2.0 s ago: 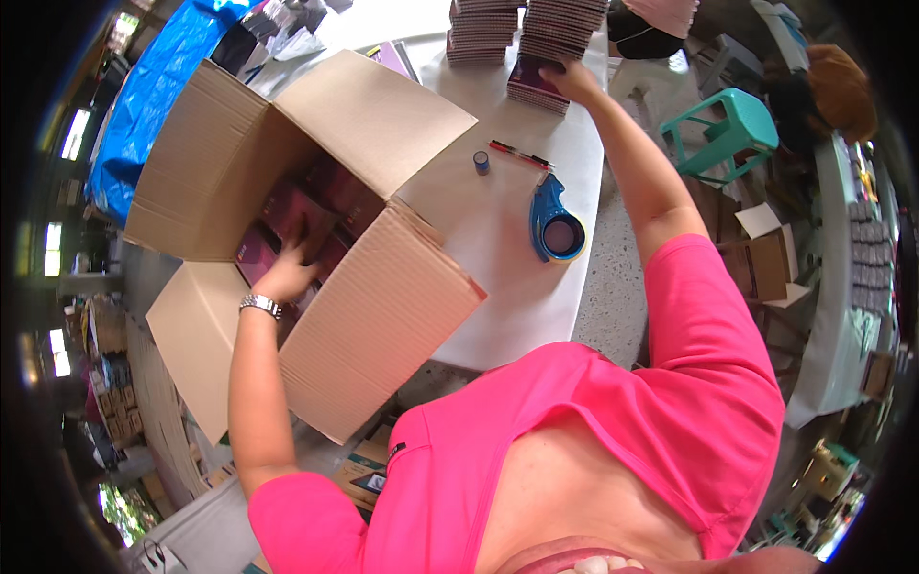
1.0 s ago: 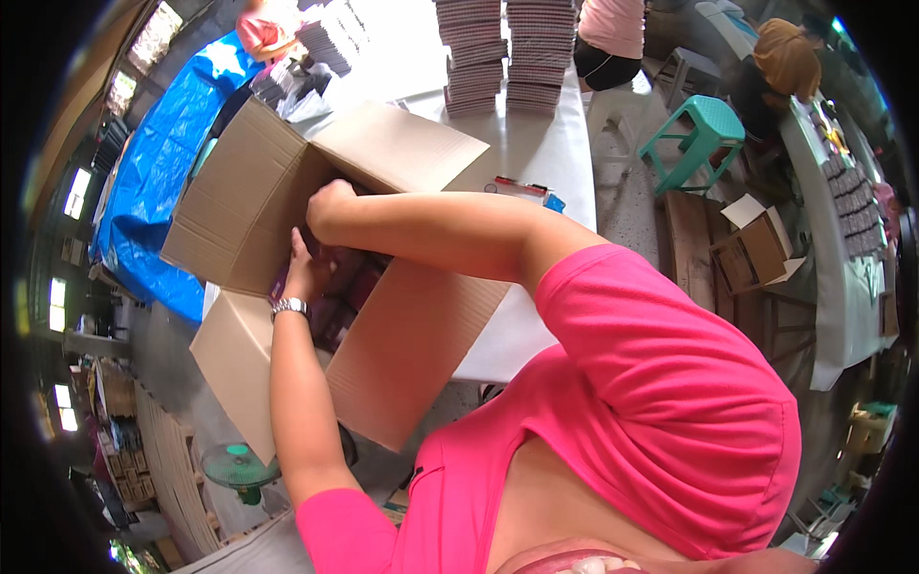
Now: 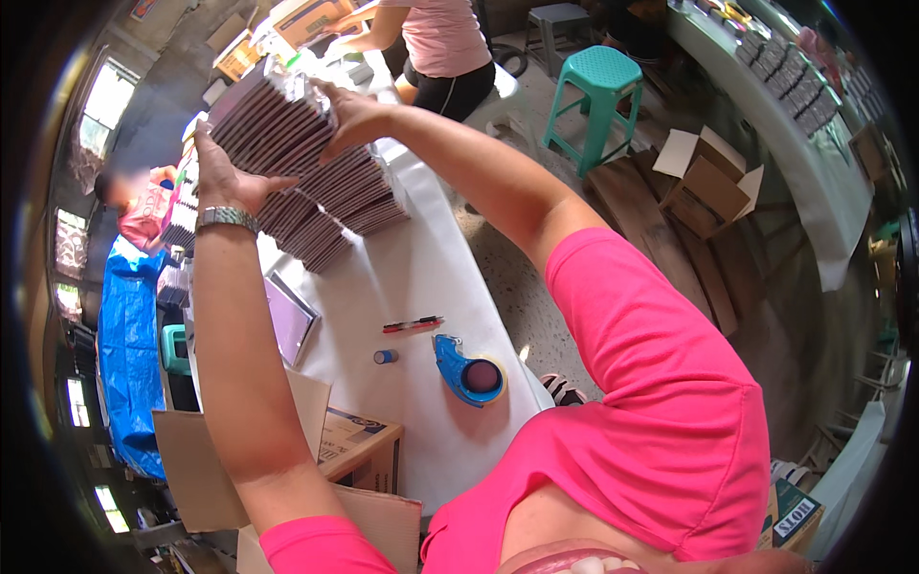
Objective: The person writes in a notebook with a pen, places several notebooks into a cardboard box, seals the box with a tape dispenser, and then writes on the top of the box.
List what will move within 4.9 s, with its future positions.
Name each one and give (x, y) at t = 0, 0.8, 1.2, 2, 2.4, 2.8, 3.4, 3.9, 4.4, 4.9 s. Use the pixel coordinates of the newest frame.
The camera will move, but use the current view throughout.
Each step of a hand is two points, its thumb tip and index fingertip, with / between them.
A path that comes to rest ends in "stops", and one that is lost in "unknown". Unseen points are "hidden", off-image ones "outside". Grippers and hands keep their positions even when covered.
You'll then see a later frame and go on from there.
purple notebook bundle: (251, 103) (180, 467) (319, 554) (312, 553) (312, 553) (312, 553) hidden hidden hidden hidden
purple notebook bundle: (269, 129) (149, 465) outside (231, 568) (250, 513) (301, 489) hidden hidden hidden hidden
purple notebook bundle: (284, 154) (169, 515) outside outside (249, 557) (221, 522) (317, 422) (325, 463) hidden hidden
purple notebook bundle: hidden hidden hidden hidden (328, 162) (328, 162) (328, 162) (336, 152) (321, 188) (217, 510)
purple notebook bundle: hidden hidden hidden hidden (344, 185) (344, 185) (344, 185) (351, 170) (338, 210) (225, 473)
left hand: (205, 115)/(248, 124) (152, 536)/(128, 475) unknown
right hand: (325, 162)/(316, 78) (196, 472)/(129, 464) (328, 559)/(297, 511) (360, 540)/(361, 534) (239, 541)/(205, 484) (260, 506)/(275, 490) (260, 405)/(254, 392) (361, 189)/(352, 141) (346, 235)/(361, 149) (247, 494)/(192, 515)

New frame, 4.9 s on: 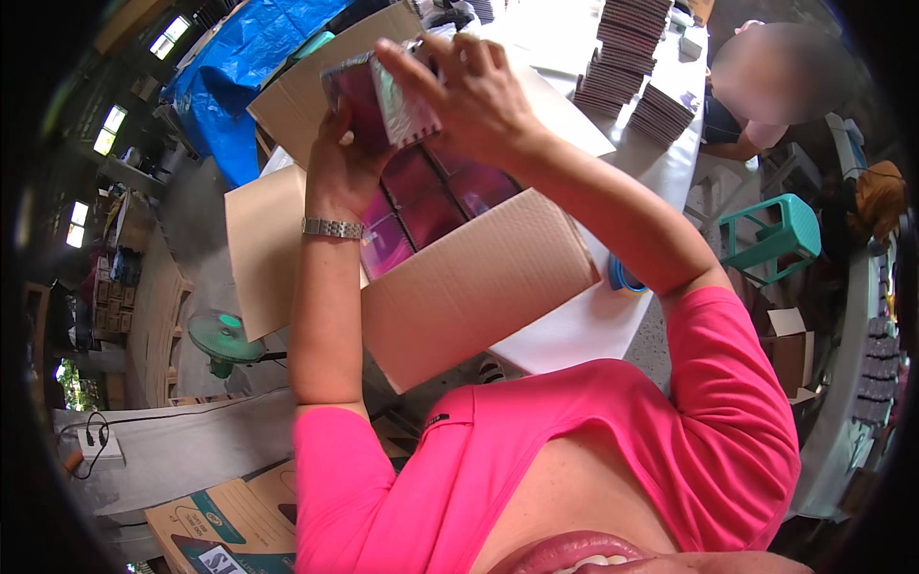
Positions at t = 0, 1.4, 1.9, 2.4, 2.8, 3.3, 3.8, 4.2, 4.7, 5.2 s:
purple notebook bundle: (359, 103) (348, 180) stops
purple notebook bundle: (406, 98) (415, 163) (406, 151) (406, 167) (395, 162) stops
purple notebook bundle: (663, 109) (663, 109) (663, 109) (663, 109) (663, 109) (659, 104) (659, 122) (447, 83) (376, 217) (376, 246)
purple notebook bundle: hidden hidden hidden hidden (660, 123) (660, 123) (660, 123) (660, 123) (660, 123) (638, 121)
left hand: (344, 103)/(361, 94) (390, 244)/(380, 164) (353, 184)/(360, 151) (358, 209)/(356, 172) (383, 228)/(389, 176) (340, 150)/(340, 144) (639, 123)/(621, 132) (396, 71)/(434, 66) (407, 233)/(343, 201) (384, 260)/(334, 222)
right hand: (424, 125)/(378, 55) (417, 157)/(415, 123) (396, 230)/(368, 223) (441, 183)/(426, 144) (558, 56)/(573, 30) (654, 137)/(691, 106) (651, 157)/(692, 132) (516, 107)/(465, 86) (530, 72)/(537, 47) (641, 145)/(661, 114)

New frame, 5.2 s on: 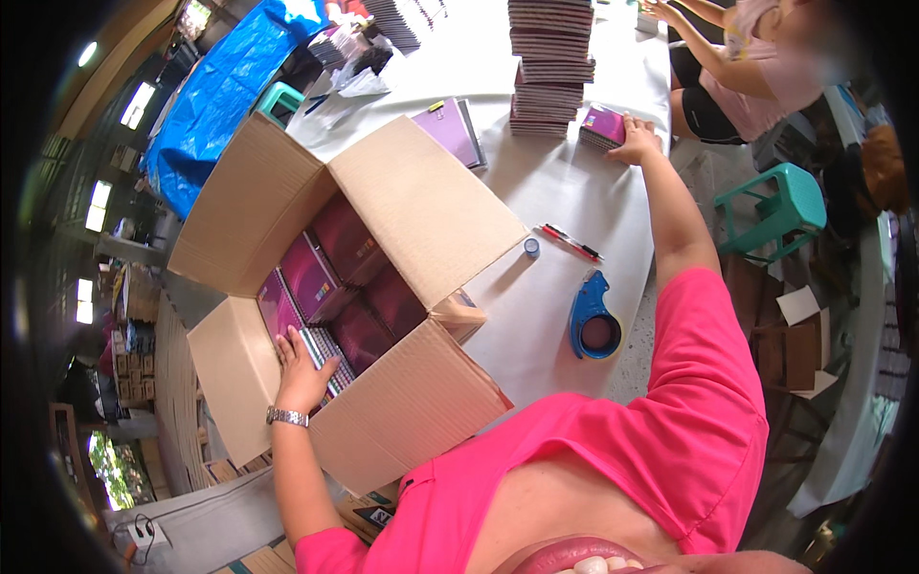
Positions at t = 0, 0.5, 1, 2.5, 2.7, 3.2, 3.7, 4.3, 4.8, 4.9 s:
purple notebook bundle: (603, 129) (415, 131) (354, 331) stops
purple notebook bundle: hidden hidden outside (198, 336) (200, 316) (254, 292) (255, 283) (249, 306) stops
purple notebook bundle: hidden hidden (555, 19) (218, 305) (231, 283) (289, 261) stops
purple notebook bundle: hidden hidden hidden (556, 64) (556, 64) (556, 64) (560, 55) (516, 66) (284, 313) (283, 347)
blue-backed notebook bundle: hidden hidden hidden hidden hidden (541, 94) (557, 80) (555, 22) (613, 227) (592, 239)
left hand: (337, 360)/(286, 327) (250, 271)/(245, 249) (361, 344)/(347, 296) (174, 332)/(185, 284) (178, 280)/(199, 252) (322, 301)/(291, 258) (302, 305)/(277, 278) (288, 277)/(279, 248) (244, 305)/(264, 287) (248, 324)/(265, 310)
right hand: (610, 159)/(630, 115) (449, 184)/(464, 83) (511, 69)/(509, 40) (300, 265)/(336, 230) (247, 217)/(258, 158) (373, 113)/(382, 81) (565, 101)/(598, 54) (514, 102)/(582, 44) (568, 158)/(591, 115) (565, 214)/(569, 163)

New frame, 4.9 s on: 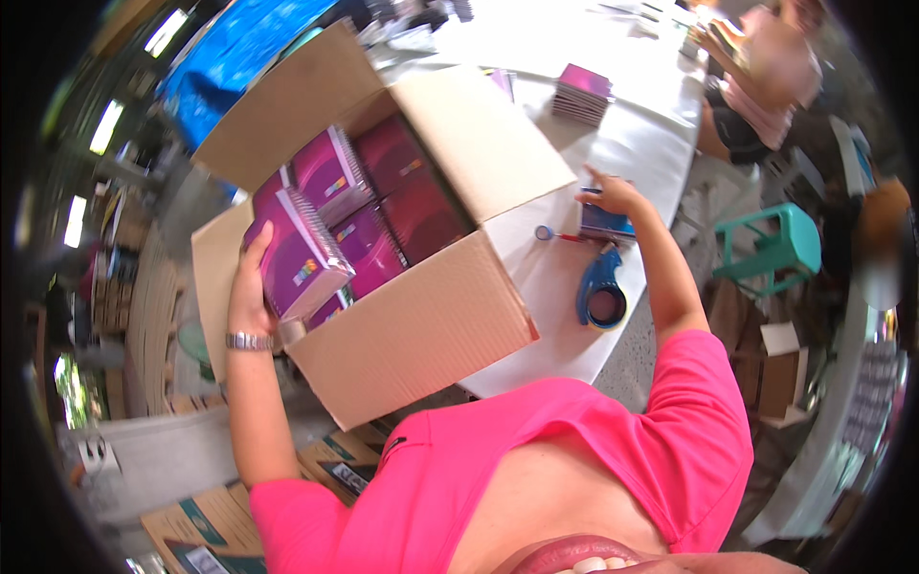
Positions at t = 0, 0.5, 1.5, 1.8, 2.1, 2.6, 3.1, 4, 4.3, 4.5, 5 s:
cardboard box: (373, 230) (373, 230) (373, 230) (373, 230) (373, 230) (373, 230) (373, 230) (378, 211) (366, 220) (376, 229) (368, 248)
purple notebook bundle: (299, 255) (319, 270) (296, 286) (296, 286) (296, 286) (296, 286) (296, 286) (296, 286) (296, 286) (296, 286) hidden
blue-backed notebook bundle: (607, 220) (617, 192) (377, 138) (377, 137) (377, 137) (377, 137) (377, 137) (377, 137) (377, 137) (377, 137) hidden
purple notebook bundle: (584, 85) (584, 85) (571, 88) (553, 40) (365, 254) (368, 255) (369, 235) (362, 229) (362, 229) (362, 229) hidden
purple notebook bundle: (579, 109) (579, 109) (579, 109) (579, 109) (579, 109) (567, 102) (632, 131) (598, 158) (453, 144) (432, 185) hidden
left hand: (269, 223)/(287, 217) (303, 242)/(264, 212) (375, 188)/(371, 138) (320, 140)/(311, 116) (353, 206)/(347, 161) (391, 272)/(376, 230) (387, 300)/(372, 241) (294, 348)/(286, 331) (314, 339)/(270, 306) (322, 338)/(276, 303) (318, 324)/(299, 291)
right hand: (585, 194)/(595, 150) (598, 179)/(613, 140) (587, 110)/(603, 89) (551, 70)/(564, 40) (401, 259)/(399, 190) (567, 118)/(594, 86) (643, 136)/(639, 132) (585, 136)/(603, 115) (455, 83)/(447, 39) (420, 153)/(405, 127) (562, 148)/(500, 125)

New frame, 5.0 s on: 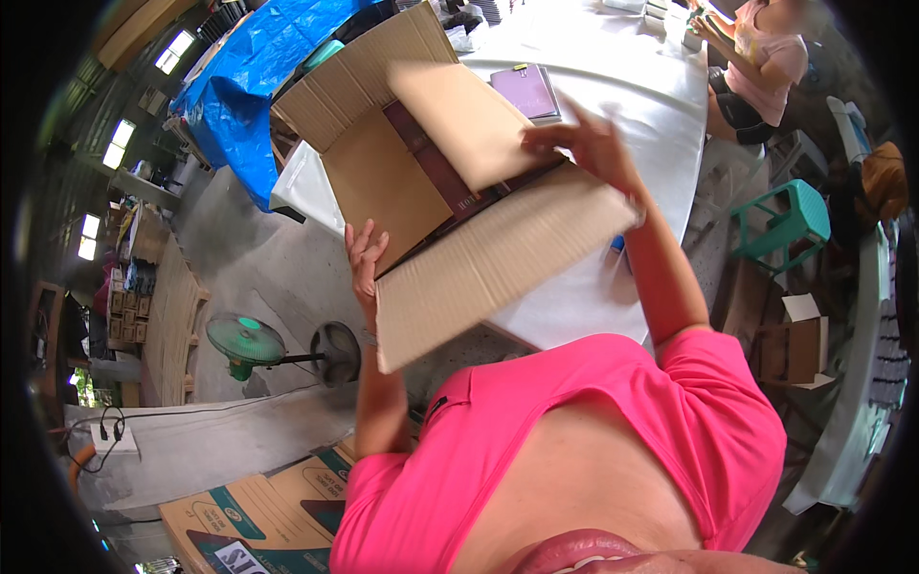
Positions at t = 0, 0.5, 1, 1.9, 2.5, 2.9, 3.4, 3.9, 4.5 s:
cardboard box: (452, 194) (413, 180) (434, 189) (423, 186) (403, 196) (403, 196) (403, 196) (442, 189) (416, 182)
blue tape dispenser: (619, 244) (619, 244) (619, 244) (521, 75) (420, 118) (355, 168) (573, 121) (571, 169) (563, 185)
red pen: (624, 198) (624, 198) (624, 198) (624, 198) (624, 198) (624, 198) (624, 198) (624, 198) (629, 147)
left hand: (401, 266)/(379, 237) (317, 242)/(298, 222) (391, 184)/(372, 155) (390, 175)/(383, 156) (348, 121)/(374, 124) (319, 208)/(319, 217) (409, 179)/(400, 144) (526, 214)/(507, 180) (339, 171)/(331, 176)
right hand: (621, 102)/(564, 92) (500, 67)/(485, 72) (559, 137)/(550, 128) (548, 81)/(538, 64) (407, 121)/(397, 81) (317, 177)/(326, 155) (537, 136)/(523, 108) (545, 170)/(556, 159) (635, 161)/(639, 156)

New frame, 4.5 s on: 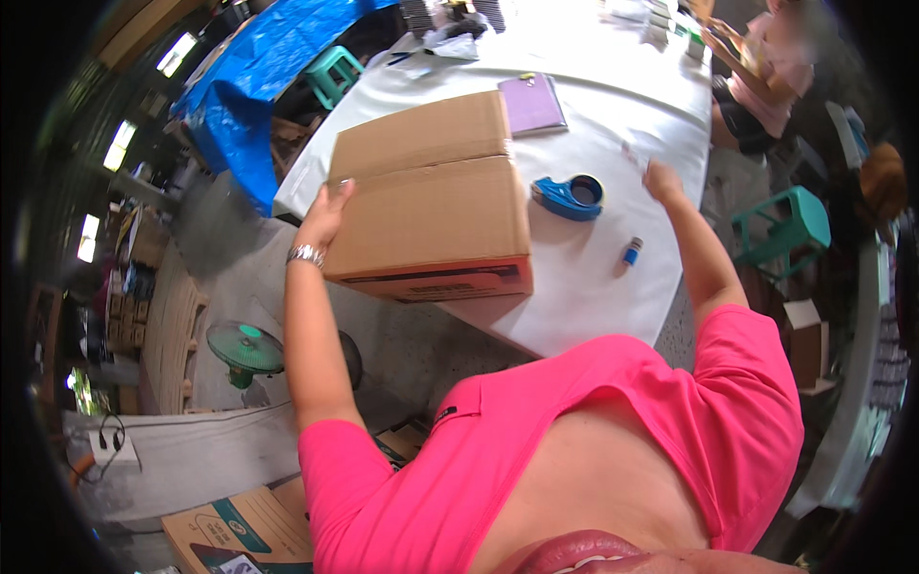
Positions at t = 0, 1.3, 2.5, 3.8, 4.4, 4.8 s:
red pen: (635, 158) (334, 90) (331, 94) (328, 98) (329, 96) (526, 80)
left hand: (349, 181)/(338, 185) (350, 158)/(347, 169) unknown
right hand: (641, 173)/(644, 167) (337, 115)/(344, 116) (343, 118)/(356, 119) (342, 119)/(355, 121) (343, 116)/(357, 119) (550, 84)/(554, 86)

